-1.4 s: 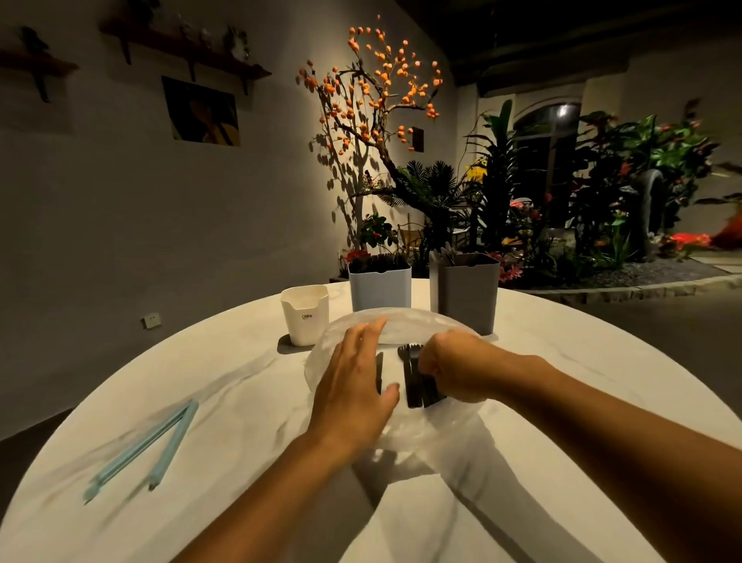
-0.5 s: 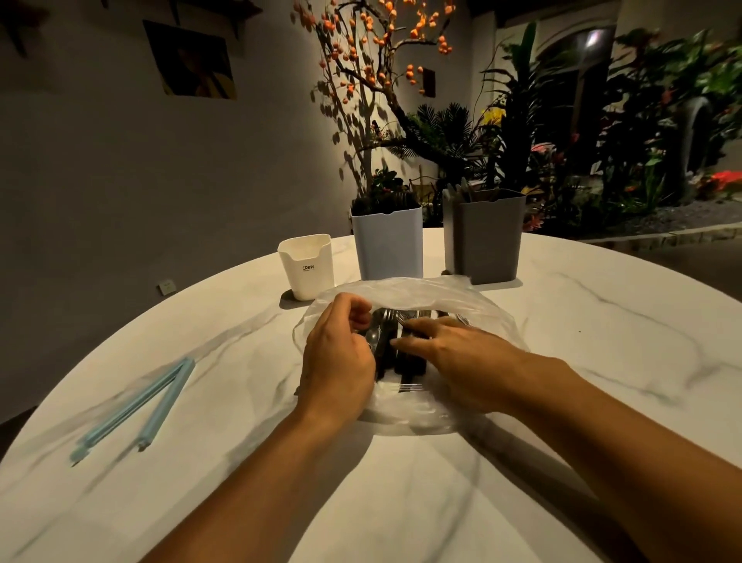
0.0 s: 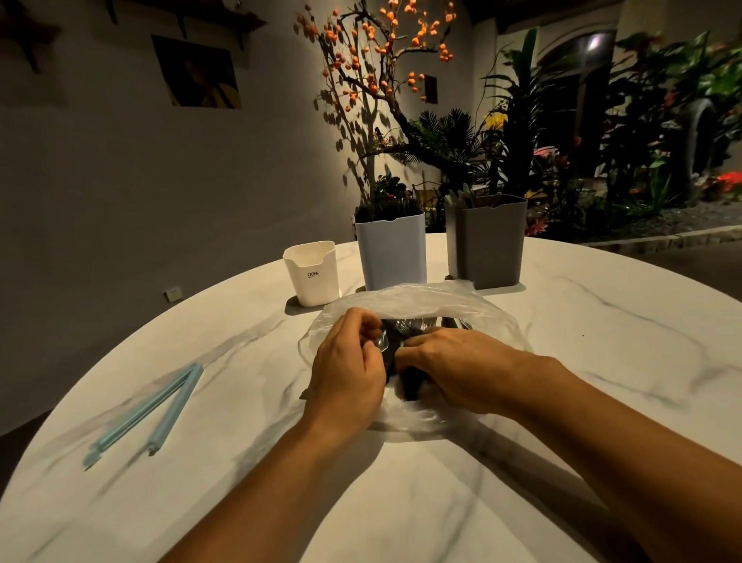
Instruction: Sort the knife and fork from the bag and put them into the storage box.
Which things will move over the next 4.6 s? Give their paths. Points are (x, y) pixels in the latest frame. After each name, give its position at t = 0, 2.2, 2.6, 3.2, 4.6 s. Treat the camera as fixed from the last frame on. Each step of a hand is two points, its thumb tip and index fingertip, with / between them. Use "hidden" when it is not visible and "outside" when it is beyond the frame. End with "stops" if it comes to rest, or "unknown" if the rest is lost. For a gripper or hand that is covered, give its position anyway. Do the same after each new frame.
bunch of black plastic forks: (400, 354) (393, 322) (413, 317) (366, 329) (364, 337)
right hand: (410, 386)/(383, 361) (384, 330)/(386, 316) (417, 278)/(400, 305) (408, 302)/(390, 321) (384, 342)/(373, 370)

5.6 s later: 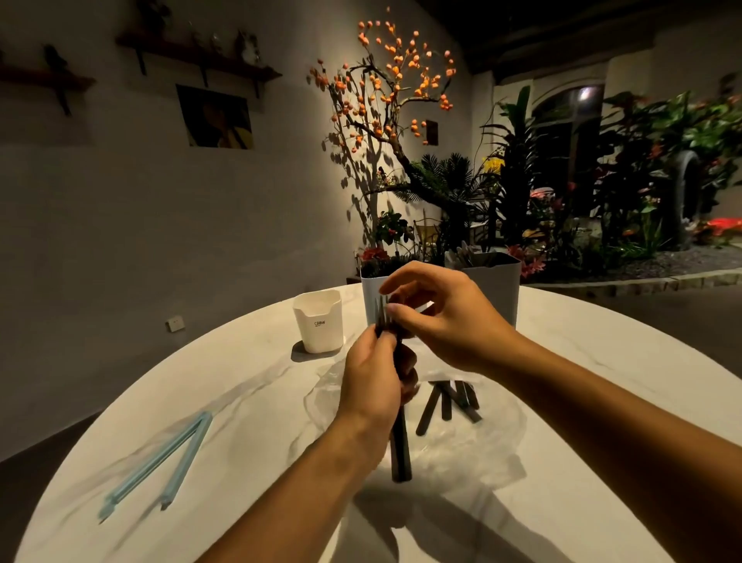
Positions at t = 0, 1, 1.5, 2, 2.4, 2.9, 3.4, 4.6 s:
bunch of black plastic forks: (394, 383) (424, 214) (393, 264) hidden hidden hidden hidden hidden
left hand: (388, 324)/(412, 331) (382, 285)/(370, 243) (376, 293)/(367, 255) (383, 292)/(391, 272) (396, 429)/(382, 365) (384, 435)/(367, 355) (379, 420)/(373, 378) (377, 418)/(375, 389)
right hand: (389, 305)/(379, 290) (441, 183)/(444, 159) (409, 266)/(391, 249) (407, 277)/(404, 277) (429, 426)/(422, 419) (396, 450)/(371, 419) (395, 446)/(370, 420) (399, 450)/(378, 428)

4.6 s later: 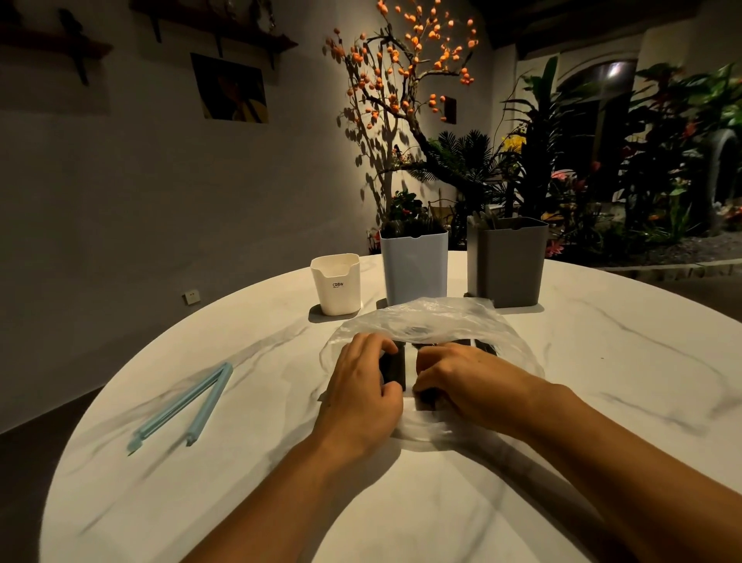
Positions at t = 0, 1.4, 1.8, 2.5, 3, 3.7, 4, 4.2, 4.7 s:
black plastic fork: hidden hidden hidden hidden hidden (401, 357) (388, 337) (362, 323) (361, 320)
black plastic knife: hidden hidden hidden hidden hidden hidden (396, 352) (393, 345) (367, 333)
left hand: (397, 372)/(396, 342) (418, 379)/(407, 362) (406, 390)/(402, 360) (385, 373)/(393, 356) (420, 373)/(409, 339) (415, 369)/(418, 347) (407, 351)/(406, 337) (376, 324)/(379, 324) (366, 319)/(377, 328)
right hand: (420, 404)/(398, 383) (418, 429)/(389, 393) (415, 398)/(388, 363) (404, 408)/(374, 383) (399, 399)/(383, 348) (398, 365)/(390, 349) (413, 340)/(405, 317) (452, 311)/(422, 317) (444, 308)/(417, 333)

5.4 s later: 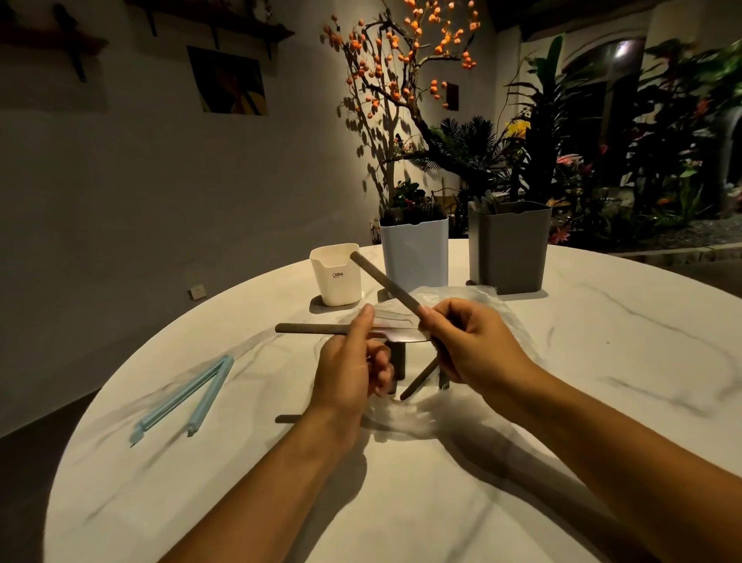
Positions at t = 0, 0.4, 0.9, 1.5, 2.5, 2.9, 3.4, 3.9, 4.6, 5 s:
black plastic fork: (412, 304) (408, 319) (405, 327) (409, 319) (409, 248) (399, 223) (403, 242) (416, 241) (417, 177) (402, 214)
black plastic knife: (351, 331) (358, 331) (402, 338) (406, 326) (426, 241) (463, 205) (515, 142) hidden hidden hidden
small clear plastic spoon: (362, 328) (378, 338) hidden hidden hidden (409, 216) (407, 229) (409, 228) (362, 239) (348, 252)
left hand: (369, 306)/(398, 329) (365, 318)/(395, 338) (418, 354)/(408, 305) (408, 301)/(424, 352) (422, 231)/(439, 261) (406, 213)/(423, 234) (420, 230)/(419, 245) (422, 224)/(443, 241) (358, 227)/(379, 251) (346, 244)/(356, 246)
right hand: (419, 309)/(415, 327) (422, 325)/(421, 335) (421, 329)/(423, 343) (451, 271)/(425, 296) (433, 226)/(436, 182) (482, 164)/(486, 132) (534, 111)/(546, 76) (460, 181)/(458, 176) (426, 160)/(424, 136) (400, 205)/(401, 204)

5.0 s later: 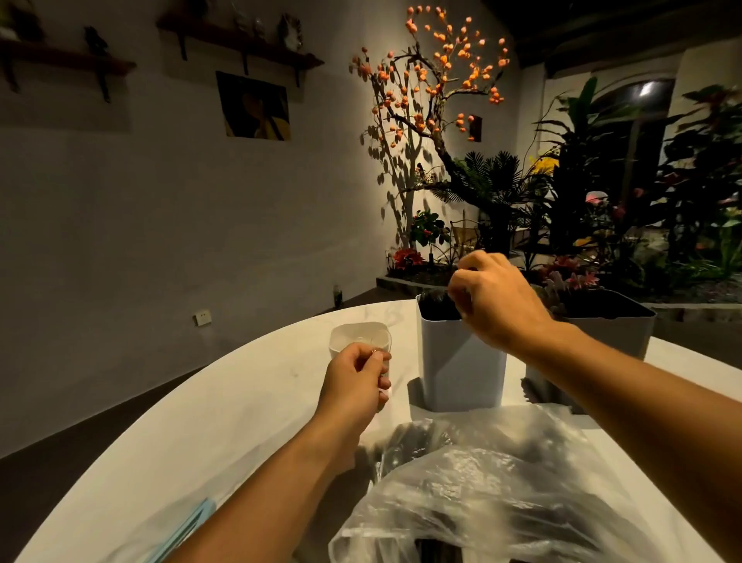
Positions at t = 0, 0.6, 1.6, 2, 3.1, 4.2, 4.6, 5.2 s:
small clear plastic spoon: (378, 360) (364, 309) hidden hidden hidden hidden hidden hidden
bunch of black plastic forks: hidden hidden outside outside (485, 559) outside outside (515, 450)
left hand: (376, 349)/(389, 353) (312, 362)/(322, 348) (443, 542)/(468, 541) (442, 536)/(456, 473) (427, 532)/(429, 515) outside/(479, 553) outside (508, 452)/(529, 502)
right hand: (449, 295)/(448, 293) (369, 296)/(369, 289) (476, 556)/outside outside outside/(513, 539) (587, 516)/(564, 502) (564, 482)/(555, 458) (555, 363)/(550, 328)

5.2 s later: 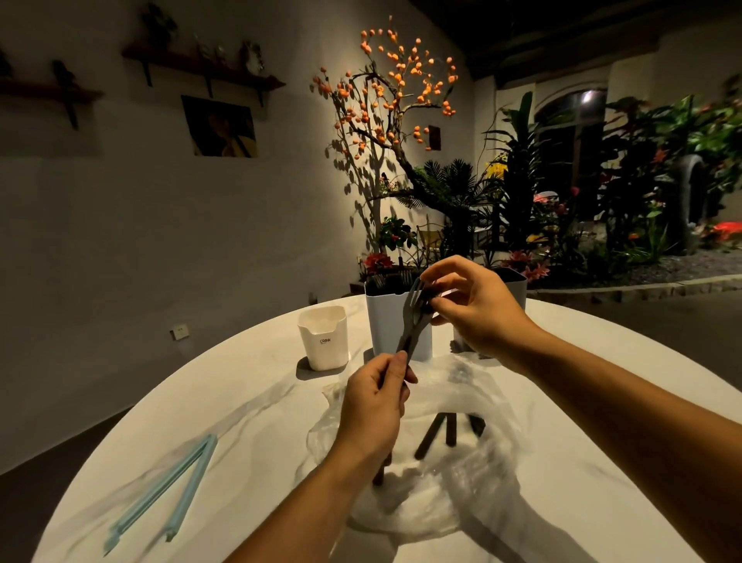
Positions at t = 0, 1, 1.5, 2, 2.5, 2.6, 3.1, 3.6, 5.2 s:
bunch of black plastic forks: (405, 348) (404, 254) (399, 278) hidden hidden hidden hidden hidden hidden
bunch of black plastic cutlery: (378, 444) (378, 444) (378, 444) (376, 423) (375, 404) (368, 409) (391, 412) (397, 433) hidden
translucent plastic bag: (417, 447) (417, 447) (417, 447) (417, 447) (401, 420) (397, 421) (405, 424) (405, 428) (389, 406)
left hand: (400, 350)/(416, 379) (385, 322)/(376, 288) (368, 326)/(383, 304) (403, 438)/(396, 419) (380, 423)/(353, 368) (370, 424)/(353, 372) (365, 417)/(364, 388) (381, 435)/(381, 413) (402, 457)/(385, 382)
right hand: (428, 299)/(420, 277) (416, 243)/(412, 224) (415, 290)/(402, 283) (408, 452)/(408, 457) (345, 446)/(337, 430) (351, 444)/(341, 429) (388, 443)/(394, 420) (397, 461)/(400, 424) (379, 429)/(383, 406)

